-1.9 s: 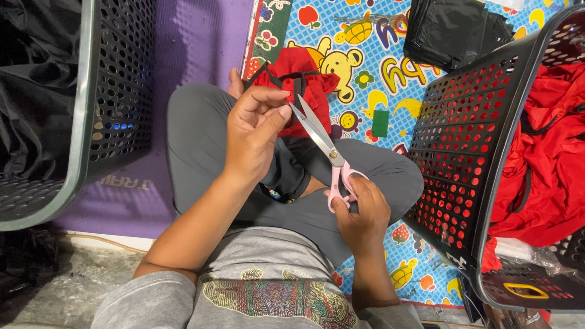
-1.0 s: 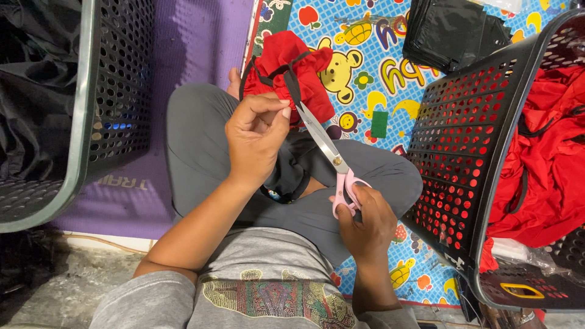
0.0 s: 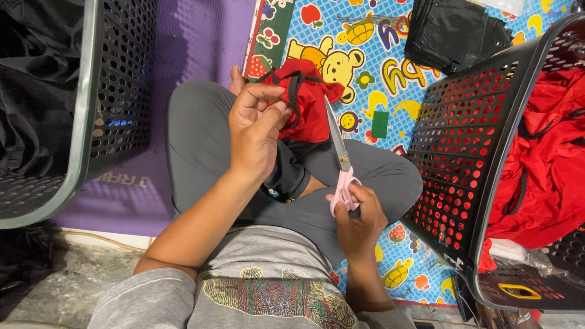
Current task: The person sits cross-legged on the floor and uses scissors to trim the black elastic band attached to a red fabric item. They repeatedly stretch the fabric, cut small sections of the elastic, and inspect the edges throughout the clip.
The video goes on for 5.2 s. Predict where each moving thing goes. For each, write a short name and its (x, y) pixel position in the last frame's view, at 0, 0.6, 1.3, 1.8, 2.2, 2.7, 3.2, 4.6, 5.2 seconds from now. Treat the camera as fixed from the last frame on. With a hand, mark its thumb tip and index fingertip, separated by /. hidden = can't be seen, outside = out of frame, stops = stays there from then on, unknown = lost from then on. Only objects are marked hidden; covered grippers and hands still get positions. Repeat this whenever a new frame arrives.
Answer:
pink-handled scissors: (344, 160) (334, 160) (340, 156) (347, 154) (356, 156) (364, 155) (380, 157) (368, 158) (366, 160)
red fabric item with black elastic trim: (302, 99) (299, 87) (298, 86) (299, 96) (300, 100) (302, 105) (303, 110) (298, 120) (298, 123)
left hand: (283, 104)/(278, 92) (290, 102)/(283, 95) (297, 109)/(291, 97) (295, 109)/(292, 99) (297, 111)/(296, 98) (298, 112)/(300, 100) (300, 112)/(304, 101) (299, 115)/(306, 104) (297, 117)/(304, 107)
right hand: (331, 195)/(350, 188) (325, 194)/(348, 183) (331, 191)/(354, 182) (346, 190)/(364, 178) (362, 186)/(376, 176) (374, 187)/(386, 173) (386, 188)/(397, 177) (376, 189)/(391, 176) (379, 191)/(391, 178)

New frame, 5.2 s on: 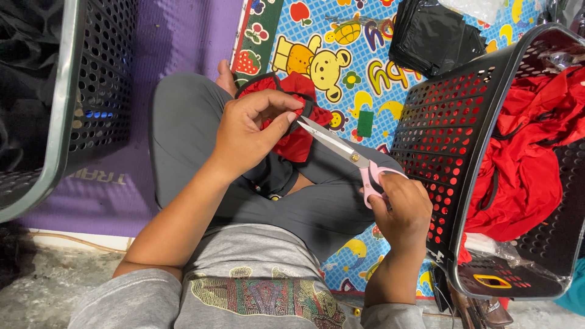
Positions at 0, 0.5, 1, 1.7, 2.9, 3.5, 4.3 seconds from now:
pink-handled scissors: (355, 157) (357, 157) (412, 124) (347, 111) (380, 101) stops
red fabric item with black elastic trim: (292, 119) (293, 117) (308, 110) (324, 87) (325, 114) (323, 123) (326, 121)
left hand: (292, 112)/(299, 103) (293, 112)/(301, 102) (296, 99)/(300, 89) (317, 79)/(315, 59) (328, 92)/(327, 96) (320, 91)/(321, 101) (314, 98)/(322, 100)
right hand: (368, 188)/(379, 175) (369, 187)/(383, 175) (393, 161)/(404, 154) (336, 137)/(346, 130) (350, 103)/(341, 102) (346, 105)/(342, 110) (368, 100)/(360, 103)

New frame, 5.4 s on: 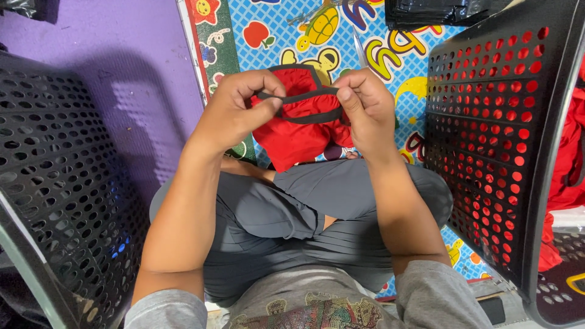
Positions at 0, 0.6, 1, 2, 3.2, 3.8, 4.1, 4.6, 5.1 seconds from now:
red fabric item with black elastic trim: (298, 119) (298, 118) (289, 113) (308, 104) (273, 105) (247, 101) (273, 99) (285, 98) (304, 78)
left hand: (279, 103)/(287, 101) (273, 102)/(285, 100) (253, 95)/(263, 95) (282, 105)/(289, 98) (211, 64)/(204, 73) (311, 111)/(316, 89) (278, 90)/(276, 96) (256, 90)/(255, 96) (220, 76)/(235, 94)
right hand: (343, 84)/(335, 90) (342, 87)/(334, 92) (317, 105)/(311, 96) (367, 75)/(369, 74) (353, 91)/(351, 103) (319, 106)/(313, 109) (338, 101)/(329, 102) (349, 102)/(340, 99) (397, 91)/(394, 102)

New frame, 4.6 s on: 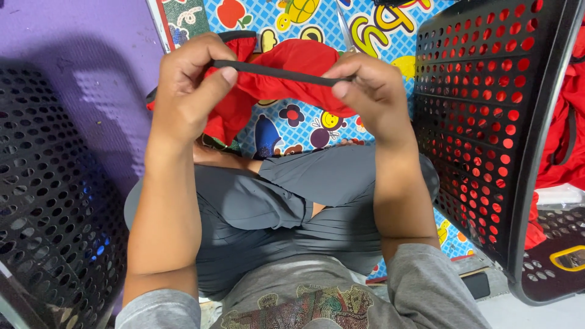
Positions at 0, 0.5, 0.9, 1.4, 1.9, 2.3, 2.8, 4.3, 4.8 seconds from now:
red fabric item with black elastic trim: (265, 80) (284, 57) (286, 57) (255, 79) (248, 77) (222, 72) (267, 72) (272, 87) (266, 80)
left hand: (232, 72)/(231, 79) (189, 57)/(208, 78) (179, 57)/(197, 75) (170, 64)/(170, 70) (184, 42)/(185, 11) (296, 99)/(292, 96) (249, 72)/(242, 88) (145, 44)/(149, 59) (219, 57)/(225, 30)
right hand: (334, 83)/(325, 80) (385, 70)/(383, 81) (395, 75)/(392, 90) (356, 80)/(350, 96) (354, 84)/(340, 86) (308, 100)/(309, 85) (374, 82)/(366, 94) (408, 59)/(395, 74) (341, 68)/(338, 64)

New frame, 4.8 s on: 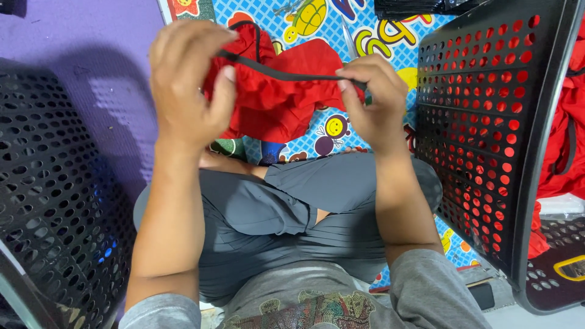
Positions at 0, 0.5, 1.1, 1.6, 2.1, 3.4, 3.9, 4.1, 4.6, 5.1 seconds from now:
red fabric item with black elastic trim: (270, 87) (271, 86) (260, 90) (289, 90) (291, 90) (286, 95) (280, 95) (283, 98) (287, 84) (291, 74)
left hand: (227, 64)/(233, 39) (255, 73)/(254, 78) (218, 80)/(224, 77) (242, 59)/(242, 60) (163, 51)/(178, 66) (220, 59)/(226, 39) (240, 65)/(247, 79) (233, 66)/(230, 77) (212, 56)/(206, 83) (180, 57)/(193, 82)
right hand: (342, 77)/(339, 72) (329, 92)/(321, 93) (300, 99)/(294, 97) (335, 81)/(343, 78) (390, 93)/(385, 103) (338, 92)/(325, 97) (317, 103)/(309, 101) (319, 102)/(315, 98) (364, 79)/(363, 91) (394, 96)/(384, 106)

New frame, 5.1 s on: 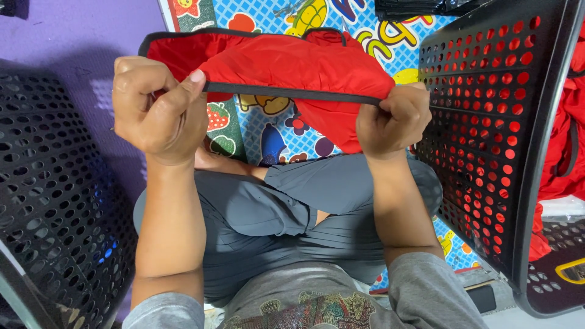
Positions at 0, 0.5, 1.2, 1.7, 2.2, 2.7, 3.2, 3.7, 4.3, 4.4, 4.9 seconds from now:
red fabric item with black elastic trim: (292, 75) (289, 95) (288, 93) (277, 96) (274, 100) (271, 105) (272, 99) (266, 94) (266, 91) (267, 91) (273, 105)
left hand: (183, 58)/(196, 84) (205, 70)/(208, 84) (242, 71)/(244, 48) (266, 73)/(269, 82) (267, 80)/(262, 98) (284, 96)/(259, 113) (280, 98)/(255, 113) (302, 107)/(296, 93) (305, 116)/(305, 99) (303, 115)/(306, 99) (299, 110)/(296, 86)
right hand: (396, 97)/(386, 107) (359, 91)/(353, 110) (318, 111)/(307, 98) (311, 95)/(320, 82) (322, 92)/(327, 93) (324, 99)/(316, 87) (311, 102)/(319, 95) (304, 102)/(306, 91) (316, 101)/(312, 103) (319, 100)/(314, 101) (310, 102)/(308, 102)

